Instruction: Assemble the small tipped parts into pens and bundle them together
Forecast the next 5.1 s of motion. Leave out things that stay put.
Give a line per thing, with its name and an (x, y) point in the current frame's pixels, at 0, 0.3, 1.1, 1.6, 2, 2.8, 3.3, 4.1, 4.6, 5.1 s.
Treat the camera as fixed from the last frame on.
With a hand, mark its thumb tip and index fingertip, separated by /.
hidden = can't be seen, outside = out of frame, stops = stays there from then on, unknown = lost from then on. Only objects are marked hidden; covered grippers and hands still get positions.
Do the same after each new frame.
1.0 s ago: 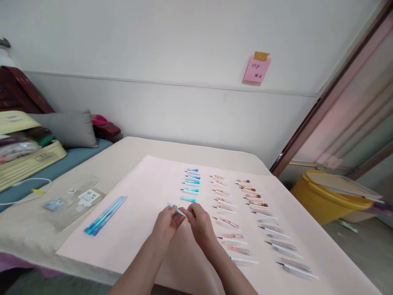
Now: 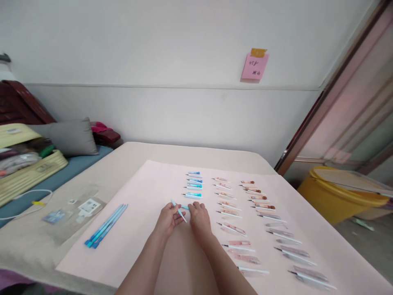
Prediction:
light blue pen front section: (177, 210) (173, 207) (177, 207) (180, 209) (176, 215) (181, 219) (163, 200) (172, 202) (174, 202) (179, 201)
blue pen barrel: (185, 207) (186, 207) (186, 207) (186, 207) (187, 211) (189, 217) (189, 211) (186, 219) (187, 219) (187, 222)
left hand: (179, 204)/(177, 205) (175, 202)/(173, 203) (179, 201)/(177, 203) (184, 202)/(182, 204) (179, 207)/(176, 209) (186, 210)/(185, 214) (164, 197)/(163, 196) (173, 198)/(173, 199) (176, 199)/(178, 200) (182, 202)/(184, 203)
right hand: (193, 211)/(189, 209) (195, 211)/(190, 210) (194, 212)/(190, 210) (193, 212)/(190, 211) (197, 214)/(192, 214) (199, 222)/(193, 222) (193, 216)/(188, 217) (194, 225)/(188, 226) (192, 224)/(187, 225) (187, 224)/(183, 228)

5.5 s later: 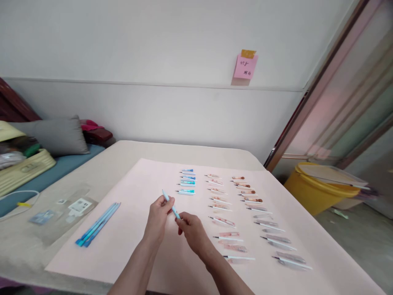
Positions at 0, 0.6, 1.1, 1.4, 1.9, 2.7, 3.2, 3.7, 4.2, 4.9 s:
blue pen barrel: (177, 216) (176, 216) (180, 228) (177, 217) (178, 218) (178, 225) (179, 226) (179, 223) (176, 225) (171, 221)
left hand: (174, 198)/(174, 202) (171, 196)/(170, 199) (172, 198)/(173, 194) (174, 197)/(173, 197) (171, 198)/(172, 196) (172, 199)/(169, 194) (173, 199)/(173, 198) (173, 200)/(173, 198) (174, 200)/(174, 197) (167, 199)/(166, 198)
right hand: (179, 220)/(180, 230) (178, 222)/(180, 232) (178, 220)/(175, 227) (178, 222)/(178, 230) (177, 221)/(177, 228) (175, 220)/(173, 226) (178, 219)/(174, 224) (176, 217)/(175, 224) (178, 214)/(172, 223) (173, 230)/(172, 224)

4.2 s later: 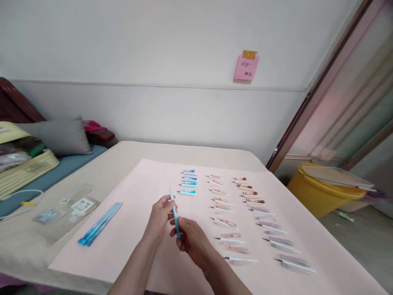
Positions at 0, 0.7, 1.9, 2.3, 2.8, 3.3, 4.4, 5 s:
light blue pen front section: (173, 201) (165, 202) hidden hidden hidden (117, 212) stops
blue pen barrel: (177, 225) (173, 221) hidden hidden hidden (98, 235) stops
light blue pen front section: (184, 190) (184, 190) (184, 190) (184, 190) (184, 190) (184, 190) (180, 191) (179, 218)
blue pen barrel: (190, 192) (190, 192) (190, 192) (190, 192) (190, 192) (190, 192) (185, 192) (187, 222)
white pen refill: (186, 194) (186, 194) (186, 194) (186, 194) (186, 194) (186, 194) (180, 194) (182, 222)
left hand: (175, 200)/(176, 197) (168, 199)/(167, 198) unknown
right hand: (179, 214)/(173, 223) (174, 231)/(174, 225) (175, 235)/(174, 231) (178, 233)/(176, 230) (178, 233)/(176, 231) (179, 232)/(178, 229) (189, 196)/(187, 193) (191, 227)/(188, 223)

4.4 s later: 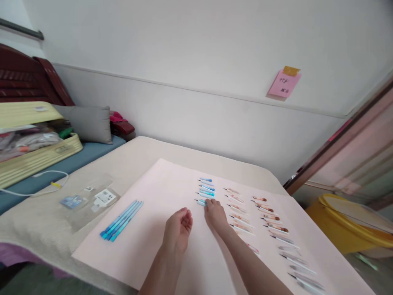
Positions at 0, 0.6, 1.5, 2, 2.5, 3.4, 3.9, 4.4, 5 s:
light blue pen front section: (201, 201) (203, 231) (199, 229) (190, 222) (181, 218) (205, 229) (197, 224) (180, 211) (177, 208)
blue pen barrel: (204, 202) (206, 236) (209, 232) stops
white pen refill: (200, 203) (202, 234) (211, 241) (205, 235) (197, 232) (213, 240) (210, 232) (191, 216) (190, 214)
left hand: (188, 209)/(184, 209) (190, 219)/(188, 221) (197, 225)/(195, 224) (187, 217)/(186, 217) (178, 213)/(177, 212) (203, 224)/(202, 226) (194, 218)/(192, 219) (179, 208)/(178, 209) (177, 204)/(177, 205)
right hand: (208, 207)/(206, 203) (211, 243)/(207, 237) (222, 232)/(219, 237) (219, 247)/(213, 245) (210, 244)/(209, 246) (215, 240)/(213, 245) (218, 233)/(217, 239) (209, 225)/(206, 221) (200, 194)/(199, 197)

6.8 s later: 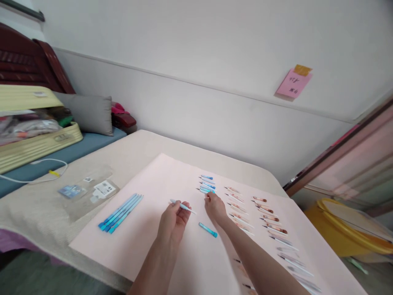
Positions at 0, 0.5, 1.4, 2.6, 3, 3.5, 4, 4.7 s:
light blue pen front section: (181, 205) (181, 205) (202, 227) (185, 218) (189, 217) (192, 218) (178, 213) (181, 212)
blue pen barrel: (208, 229) (208, 229) (208, 229) (201, 223) (205, 220) (205, 221) (203, 225) (195, 234)
white pen refill: (192, 212) (192, 213) (209, 262) (191, 242) (194, 245) (194, 248) (185, 230) hidden
left hand: (180, 201)/(179, 201) (181, 202)/(179, 202) (211, 224)/(211, 227) (196, 213)/(193, 214) (201, 216)/(197, 219) (202, 218)/(199, 221) (181, 202)/(185, 208) (183, 200)/(184, 209)
right hand: (209, 199)/(207, 199) (209, 203)/(207, 207) (217, 222)/(216, 223) (211, 230)/(209, 230) (213, 227)/(212, 229) (217, 227)/(214, 229) (211, 232)/(207, 234) (203, 243)/(199, 247)

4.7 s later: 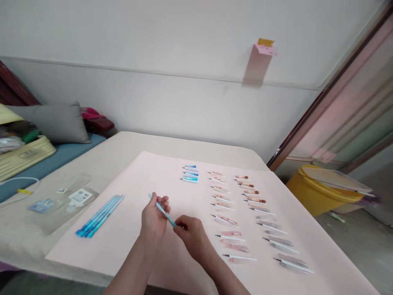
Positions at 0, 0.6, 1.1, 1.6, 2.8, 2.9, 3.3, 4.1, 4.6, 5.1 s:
light blue pen front section: (157, 204) (164, 202) (165, 201) (167, 201) (169, 199) (169, 199) (168, 199) (169, 199) (161, 193) (129, 200)
blue pen barrel: (171, 221) (177, 222) (176, 217) (179, 223) (177, 214) (177, 214) (179, 221) (179, 222) hidden hidden
left hand: (157, 193)/(159, 200) (165, 193)/(167, 202) (167, 192)/(170, 201) (170, 193)/(174, 193) (172, 196)/(171, 195) (173, 196)/(171, 194) (173, 197)/(171, 194) (173, 197)/(170, 194) (162, 200)/(163, 194) (126, 201)/(129, 200)
right hand: (178, 227)/(175, 232) (181, 225)/(178, 229) (180, 222)/(178, 224) (179, 219)/(176, 226) (180, 218)/(177, 225) (180, 218)/(177, 224) (180, 216)/(177, 223) (179, 216)/(176, 221) (179, 215)/(175, 219) (182, 214)/(179, 219)

